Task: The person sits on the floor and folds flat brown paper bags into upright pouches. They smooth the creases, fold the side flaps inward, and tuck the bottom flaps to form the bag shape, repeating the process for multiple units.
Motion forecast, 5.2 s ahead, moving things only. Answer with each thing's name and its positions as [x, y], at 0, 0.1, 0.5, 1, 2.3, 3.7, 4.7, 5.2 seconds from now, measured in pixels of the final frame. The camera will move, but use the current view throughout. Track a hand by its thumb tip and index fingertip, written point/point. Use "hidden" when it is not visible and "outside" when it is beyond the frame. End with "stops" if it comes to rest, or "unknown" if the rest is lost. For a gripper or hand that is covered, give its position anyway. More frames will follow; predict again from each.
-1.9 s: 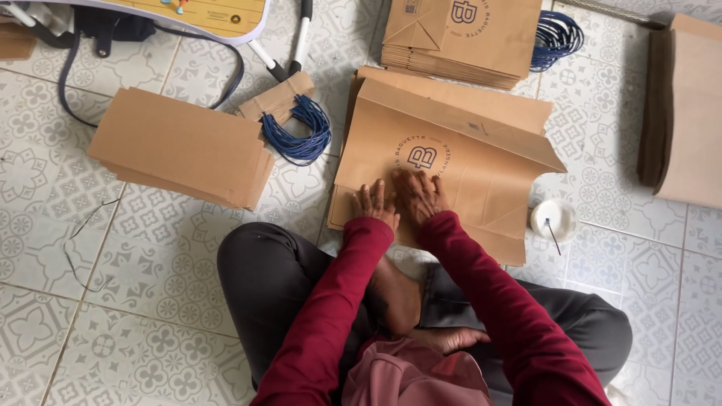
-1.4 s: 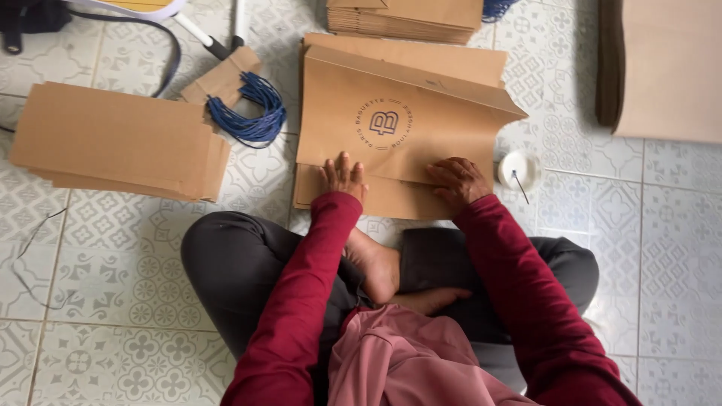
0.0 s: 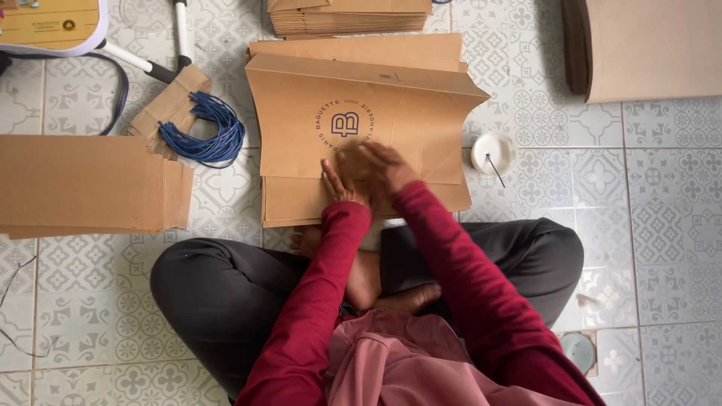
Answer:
brown paper bag with blue logo: [363, 124] [364, 125] [361, 124] [358, 125] [355, 129] [359, 141] [355, 134] [361, 137]
left hand: [375, 189]/[366, 162] [375, 185]/[361, 159] [377, 194]/[371, 167] [376, 192]/[372, 167] [371, 195]/[368, 169] [359, 171]/[346, 143] [363, 169]/[344, 141] [358, 177]/[348, 158]
right hand: [364, 171]/[359, 149] [350, 174]/[345, 151] [372, 168]/[373, 148] [428, 181]/[434, 160] [422, 187]/[428, 190] [341, 100]/[331, 80] [316, 126]/[302, 100] [276, 116]/[261, 91]

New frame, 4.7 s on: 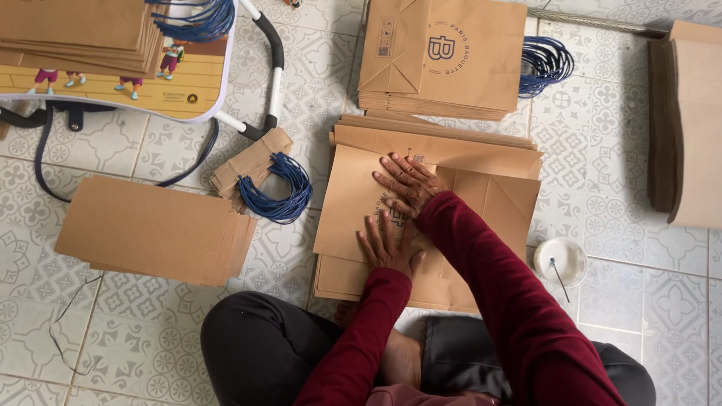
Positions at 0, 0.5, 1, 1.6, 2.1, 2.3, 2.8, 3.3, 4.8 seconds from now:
left hand: [423, 252]/[409, 220] [416, 257]/[408, 234] [421, 253]/[408, 222] [383, 200]/[376, 192] [385, 198]/[367, 172] [387, 197]/[368, 172] [387, 201]/[369, 178] [381, 201]/[363, 176] [382, 204]/[362, 178]
right hand: [386, 202]/[376, 175] [347, 182]/[338, 157] [384, 153]/[392, 147] [364, 189]/[374, 177] [366, 166]/[367, 150] [366, 160]/[364, 149] [364, 158]/[370, 153] [367, 158]/[373, 152] [358, 176]/[343, 162]

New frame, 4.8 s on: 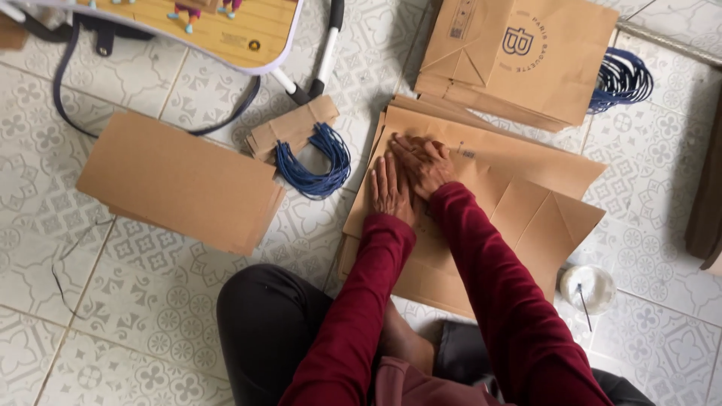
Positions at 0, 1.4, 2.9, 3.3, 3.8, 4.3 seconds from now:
left hand: [419, 194]/[404, 163] [449, 190]/[443, 157] [432, 171]/[411, 138] [431, 172]/[405, 137] [455, 194]/[455, 165] [399, 201]/[383, 172]
right hand: [405, 160]/[392, 143] [478, 196]/[491, 169] [501, 213]/[565, 205] [520, 208]/[568, 205] [456, 210]/[467, 184] [491, 259]/[518, 235]

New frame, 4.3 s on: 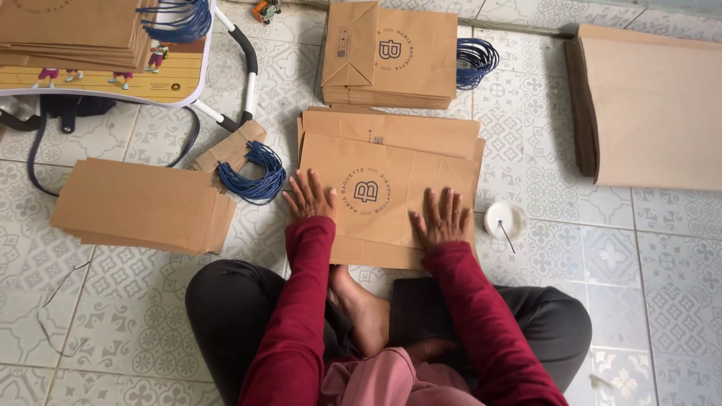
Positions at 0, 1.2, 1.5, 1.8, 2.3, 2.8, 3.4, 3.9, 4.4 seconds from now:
brown paper bag with blue logo: [386, 194] [392, 188] [445, 137] [423, 170] [413, 191] [468, 209] [444, 222] [448, 229] [442, 205]
left hand: [332, 191]/[312, 171] [403, 233]/[405, 205] [393, 230]/[399, 200] [422, 273]/[420, 229] [436, 284]/[433, 212] [435, 274]/[441, 204] [410, 287]/[402, 252] [404, 299]/[390, 266] [387, 248]/[415, 214]
right hand: [413, 215]/[430, 190] [468, 202]/[482, 172] [450, 229]/[468, 172] [424, 283]/[437, 210] [421, 314]/[446, 235] [462, 268]/[474, 168] [499, 294]/[511, 282] [497, 314]/[502, 299] [491, 250]/[451, 185]

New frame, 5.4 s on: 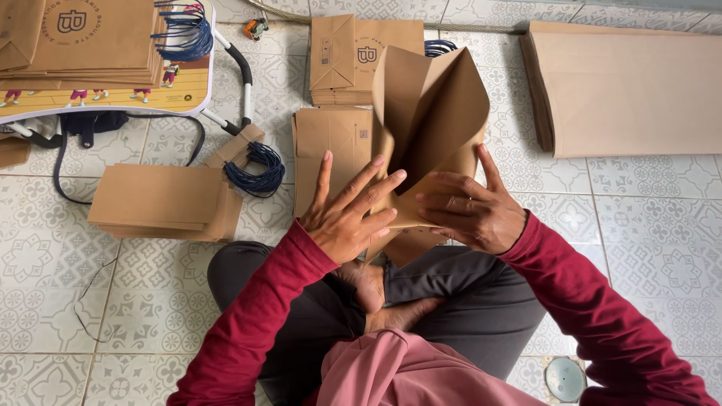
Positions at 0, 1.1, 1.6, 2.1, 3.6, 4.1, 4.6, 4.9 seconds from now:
brown paper bag with blue logo: [426, 152] [420, 149] [408, 137] [407, 137] [416, 214] [418, 223] [416, 219] [437, 233]
left hand: [392, 223]/[392, 212] [404, 212]/[398, 220] [428, 238]/[413, 211] [410, 223]/[414, 214] [366, 183]/[381, 182] [386, 185]/[398, 181] [361, 183]/[375, 194] [367, 183]/[380, 188]
right hand: [430, 230]/[420, 215] [402, 235]/[409, 218] [416, 217]/[424, 205] [417, 213]/[426, 209] [405, 168]/[401, 148] [415, 161]/[410, 168] [427, 151]/[429, 157] [413, 158]/[409, 160]

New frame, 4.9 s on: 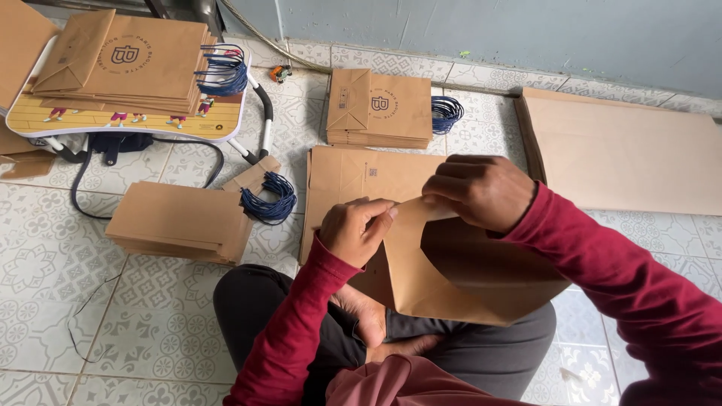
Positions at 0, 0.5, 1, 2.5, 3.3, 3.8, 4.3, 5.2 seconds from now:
brown paper bag with blue logo: [451, 259] [432, 240] [422, 220] [405, 199] [415, 195] [417, 192] [407, 195] [404, 194]
left hand: [389, 210]/[399, 216] [352, 181]/[363, 144] [437, 312]/[403, 278] [387, 253]/[401, 212] [395, 236]/[393, 229] [395, 223]/[389, 227] [407, 228]/[402, 233] [412, 240]/[415, 250]
right hand: [432, 191]/[428, 192] [453, 162]/[441, 158] [459, 165]/[454, 147] [437, 251]/[434, 220] [424, 244]/[416, 224] [411, 239]/[412, 220] [424, 251]/[416, 218] [428, 236]/[425, 228]

